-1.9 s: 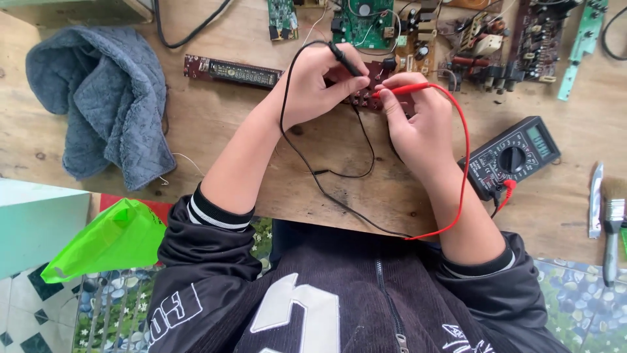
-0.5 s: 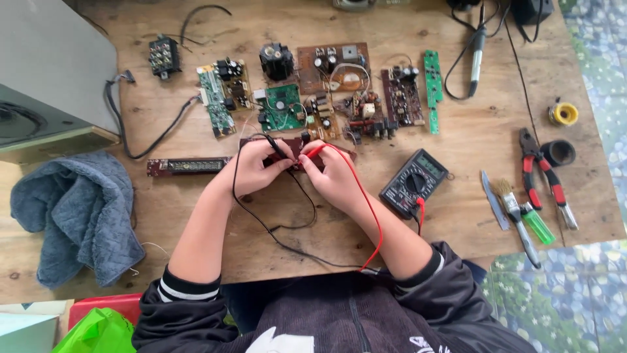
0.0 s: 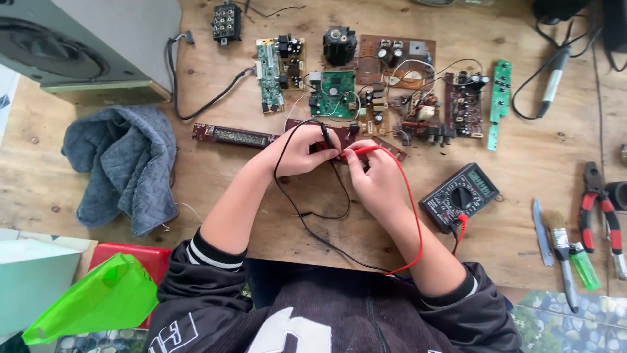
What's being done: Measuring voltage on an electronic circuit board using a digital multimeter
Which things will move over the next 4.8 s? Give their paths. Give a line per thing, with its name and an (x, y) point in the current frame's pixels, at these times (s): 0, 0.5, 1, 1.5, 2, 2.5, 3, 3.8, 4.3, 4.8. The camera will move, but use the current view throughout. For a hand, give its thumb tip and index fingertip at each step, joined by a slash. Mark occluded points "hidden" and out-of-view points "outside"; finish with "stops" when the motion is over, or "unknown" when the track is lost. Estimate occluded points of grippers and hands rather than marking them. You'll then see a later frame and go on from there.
black multimeter probe: (327, 138) (325, 135) (323, 130) (325, 131) (324, 129) (324, 127) (323, 127) (322, 126) (319, 122) (324, 127)
left hand: (339, 153)/(340, 153) (338, 150)/(338, 150) (337, 141)/(338, 143) (339, 144)/(338, 146) (337, 141)/(337, 143) (337, 141)/(338, 143) (336, 138)/(338, 139) (333, 131)/(338, 133) (329, 124)/(336, 129) (336, 134)/(337, 139)

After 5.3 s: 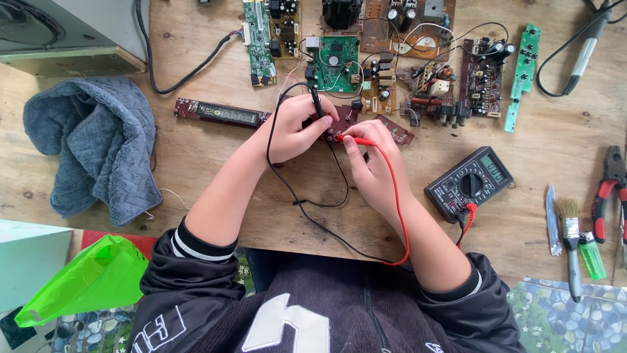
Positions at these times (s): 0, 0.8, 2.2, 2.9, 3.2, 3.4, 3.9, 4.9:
red multimeter probe: (358, 140) (348, 151) (332, 187) (356, 128) (362, 137) (346, 143) (334, 145) (333, 143)
black multimeter probe: (318, 106) (319, 103) (319, 104) (322, 127) (312, 105) (305, 103) (303, 97) (288, 99)
left hand: (330, 116)/(334, 121) (327, 117)/(336, 121) (324, 114)/(330, 120) (329, 132)/(321, 137) (321, 112)/(330, 120) (317, 103)/(333, 117) (312, 98)/(326, 121) (297, 91)/(308, 118)
right hand: (346, 138)/(343, 138) (337, 151)/(333, 147) (333, 189)/(326, 182) (355, 126)/(357, 125) (382, 128)/(369, 146) (359, 123)/(353, 144) (340, 132)/(341, 145) (337, 133)/(327, 129)

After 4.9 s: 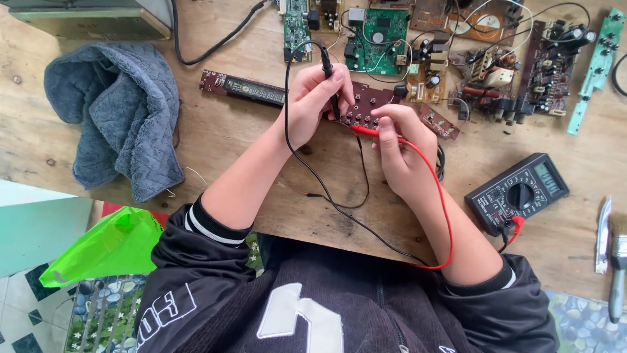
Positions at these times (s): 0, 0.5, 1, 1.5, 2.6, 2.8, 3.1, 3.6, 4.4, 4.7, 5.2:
red multimeter probe: (374, 133) (348, 167) (396, 124) (383, 131) (380, 131) (381, 130) (379, 129) (379, 127) (387, 140) (381, 141) (380, 146)
black multimeter probe: (330, 80) (337, 85) (353, 91) (353, 89) (351, 82) (353, 82) (343, 80) (347, 71) (348, 62) (346, 67) (346, 72)
left hand: (343, 72)/(350, 103) (352, 80)/(359, 106) (365, 93)/(367, 116) (367, 94)/(368, 114) (366, 90)/(369, 106) (367, 90)/(372, 106) (357, 81)/(369, 100) (357, 73)/(367, 90) (361, 65)/(377, 86) (360, 65)/(378, 86) (365, 67)/(382, 85)
right hand: (380, 123)/(369, 117) (342, 171)/(339, 163) (414, 114)/(393, 127) (399, 116)/(380, 133) (396, 116)/(379, 132) (394, 118)/(378, 133) (393, 119)/(377, 134) (384, 124)/(370, 133) (376, 132)/(376, 136) (375, 136)/(373, 141) (375, 138)/(380, 134)

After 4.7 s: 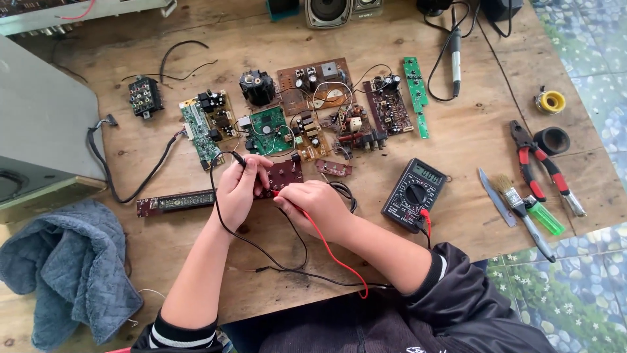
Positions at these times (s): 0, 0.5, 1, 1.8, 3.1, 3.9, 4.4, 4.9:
red multimeter probe: (288, 201) (289, 205) (331, 133) (285, 179) (273, 199) stops
black multimeter probe: (242, 162) (243, 165) (229, 161) (227, 161) (241, 175) (244, 179) (246, 184) (240, 183)
left hand: (250, 157)/(272, 164) (254, 157)/(274, 163) (238, 156)/(261, 157) (229, 157)/(239, 143) (243, 178)/(251, 183) (245, 176)/(255, 183) (253, 183)/(253, 184) (241, 179)/(242, 180)
right hand: (281, 199)/(283, 203) (281, 201)/(285, 197) (330, 140)/(330, 132) (283, 187)/(280, 179) (273, 203)/(264, 196) stops

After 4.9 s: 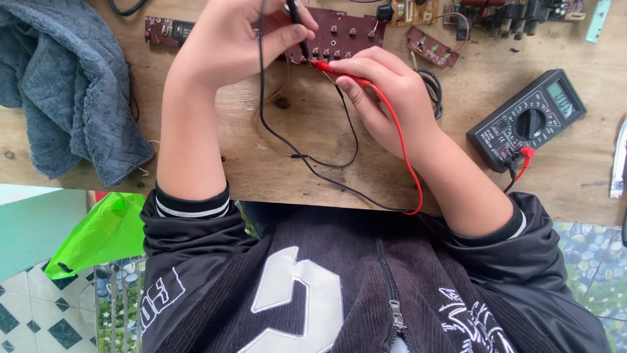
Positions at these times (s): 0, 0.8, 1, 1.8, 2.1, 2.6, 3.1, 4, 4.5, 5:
red multimeter probe: (338, 73) (305, 92) (298, 89) (297, 84) (295, 85) (293, 80) (292, 81) (292, 79) (293, 78) (301, 70)
black multimeter probe: (298, 27) (233, 7) (234, 2) (240, 8) (244, 7) stops
left hand: (301, 22)/(303, 23) (241, 5)/(240, 6) (247, 11)/(238, 8) (250, 10)/(243, 6) (255, 11)/(245, 7) (253, 9)/(247, 6) (253, 6)/(248, 7) (250, 3)/(248, 4) stops
right hand: (341, 79)/(330, 66) (326, 106)/(301, 99) (322, 102)/(294, 95) (326, 100)/(299, 91) (326, 97)/(295, 87) (326, 97)/(295, 85) (326, 98)/(295, 85) (324, 98)/(295, 84) (329, 95)/(296, 84) (330, 93)/(306, 76)

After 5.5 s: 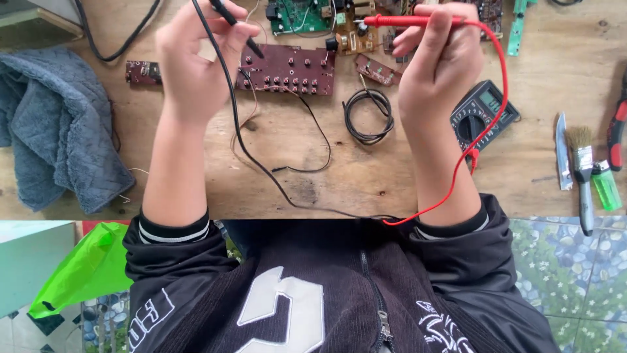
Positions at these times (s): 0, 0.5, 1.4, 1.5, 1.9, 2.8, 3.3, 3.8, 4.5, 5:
red multimeter probe: (409, 21) (425, 19) (410, 60) (414, 58) (429, 70) (424, 63) (429, 65) (421, 73) stops
black multimeter probe: (238, 28) (309, 74) (353, 62) (362, 76) (377, 86) (376, 81) (364, 64) (369, 74) stops
black digital multimeter: (481, 120) (481, 120) (518, 111) (529, 113) stops
left hand: (258, 27)/(257, 27) (318, 70)/(318, 62) (369, 72)/(372, 70) (376, 88)/(380, 85) (380, 88)/(386, 84) (371, 84)/(387, 87) (366, 66)/(369, 62) (371, 71)/(374, 71) stops
right hand: (442, 14)/(418, 14) (468, 4)/(443, 38) (454, 28)/(426, 48) (454, 39)/(426, 54) (466, 41)/(432, 67) (451, 40)/(425, 64) (472, 45)/(436, 64) (454, 45)/(424, 69) stops

